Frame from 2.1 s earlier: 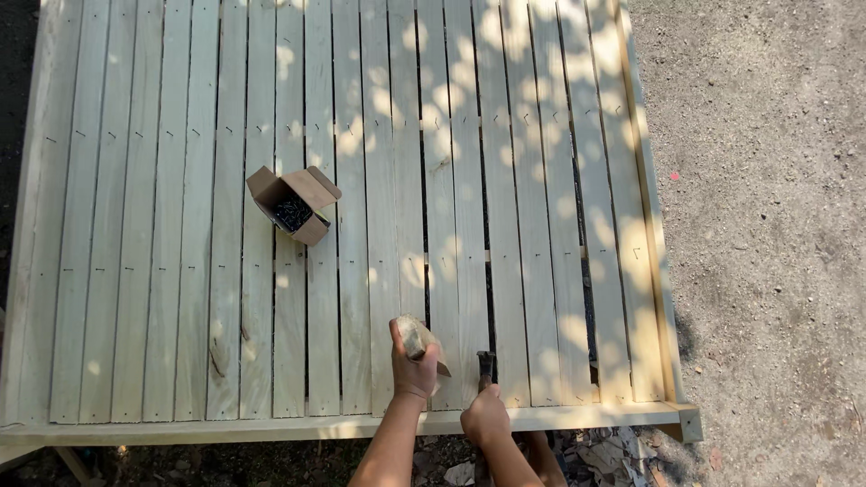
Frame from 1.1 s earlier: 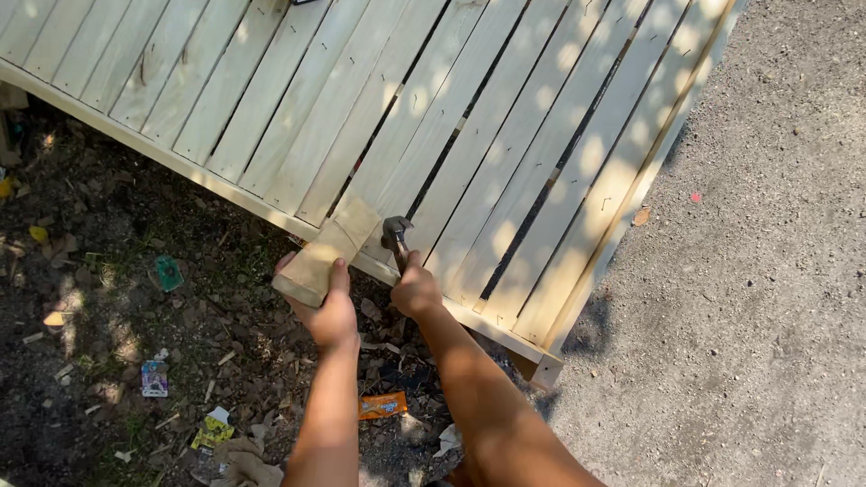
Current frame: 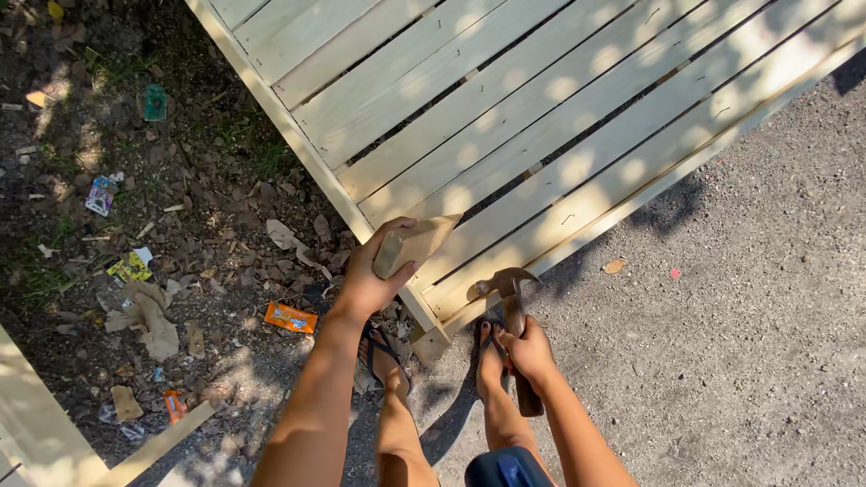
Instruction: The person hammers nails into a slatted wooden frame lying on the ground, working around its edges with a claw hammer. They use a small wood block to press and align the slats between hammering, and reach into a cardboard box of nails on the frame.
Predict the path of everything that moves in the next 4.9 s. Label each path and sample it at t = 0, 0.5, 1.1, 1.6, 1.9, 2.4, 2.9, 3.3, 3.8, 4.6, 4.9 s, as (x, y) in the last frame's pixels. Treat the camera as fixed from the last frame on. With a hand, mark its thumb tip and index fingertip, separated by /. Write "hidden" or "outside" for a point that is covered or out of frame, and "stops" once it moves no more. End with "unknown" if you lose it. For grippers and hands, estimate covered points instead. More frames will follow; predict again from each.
claw hammer with wooden handle: (516, 325) (529, 263) (493, 270) (474, 267) (521, 284) (455, 280) (480, 293) (474, 294) (455, 284) (487, 279) (512, 289)
small wedge-shaped wood block: (413, 245) (419, 244) (417, 244) (420, 241) (413, 229) (411, 220) (414, 220) (417, 215) (415, 215) (422, 220) (418, 206)
left hand: (416, 264)/(412, 220) (433, 252)/(422, 225) (429, 252)/(419, 226) (432, 245)/(422, 221) (425, 242)/(416, 223) (422, 235)/(411, 218) (424, 235)/(417, 216) (426, 233)/(416, 217) (425, 232)/(414, 218) (429, 235)/(426, 215) (426, 226)/(411, 203)
right hand: (497, 331)/(506, 331) (516, 281)/(526, 274) (479, 293)/(493, 292) (468, 292)/(486, 286) (504, 309)/(515, 298) (454, 295)/(468, 284) (466, 309)/(474, 291) (455, 306)/(455, 287) (455, 299)/(465, 286) (476, 292)/(490, 294) (501, 302)/(510, 306)

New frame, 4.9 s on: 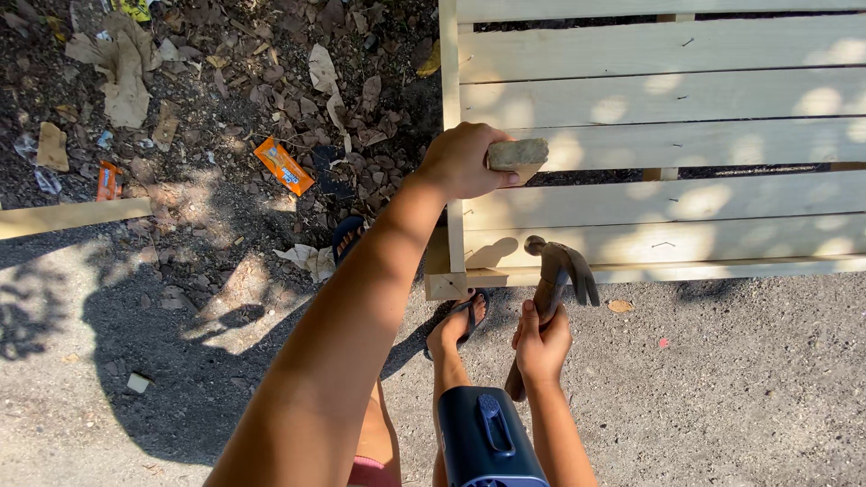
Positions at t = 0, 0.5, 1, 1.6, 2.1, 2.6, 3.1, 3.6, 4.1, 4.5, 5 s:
claw hammer with wooden handle: (547, 298) (535, 292) (491, 274) (618, 315) (654, 301) (693, 328) (670, 318) (633, 331) (624, 369) (507, 332) (598, 345)
small wedge-shaped wood block: (518, 156) (501, 126) (500, 134) (490, 191) (526, 211) (549, 226) (544, 233) stops
left hand: (513, 183)/(512, 147) (485, 121)/(476, 114) (499, 135)/(494, 121) (490, 207)/(485, 177) (535, 234)/(525, 192) (555, 249)/(553, 214) (545, 254)/(552, 218) (541, 256)/(546, 222) (537, 253)/(543, 217) (534, 255)/(547, 217) (527, 253)/(542, 215)
right hand: (528, 303)/(532, 311) (518, 301)/(525, 311) (477, 284)/(492, 289) (599, 315)/(598, 325) (625, 312)/(626, 319) (646, 352)/(672, 328) (630, 349)/(634, 354) (593, 359)/(618, 337) (584, 381)/(599, 366) (492, 345)/(498, 340) (550, 354)/(558, 344)

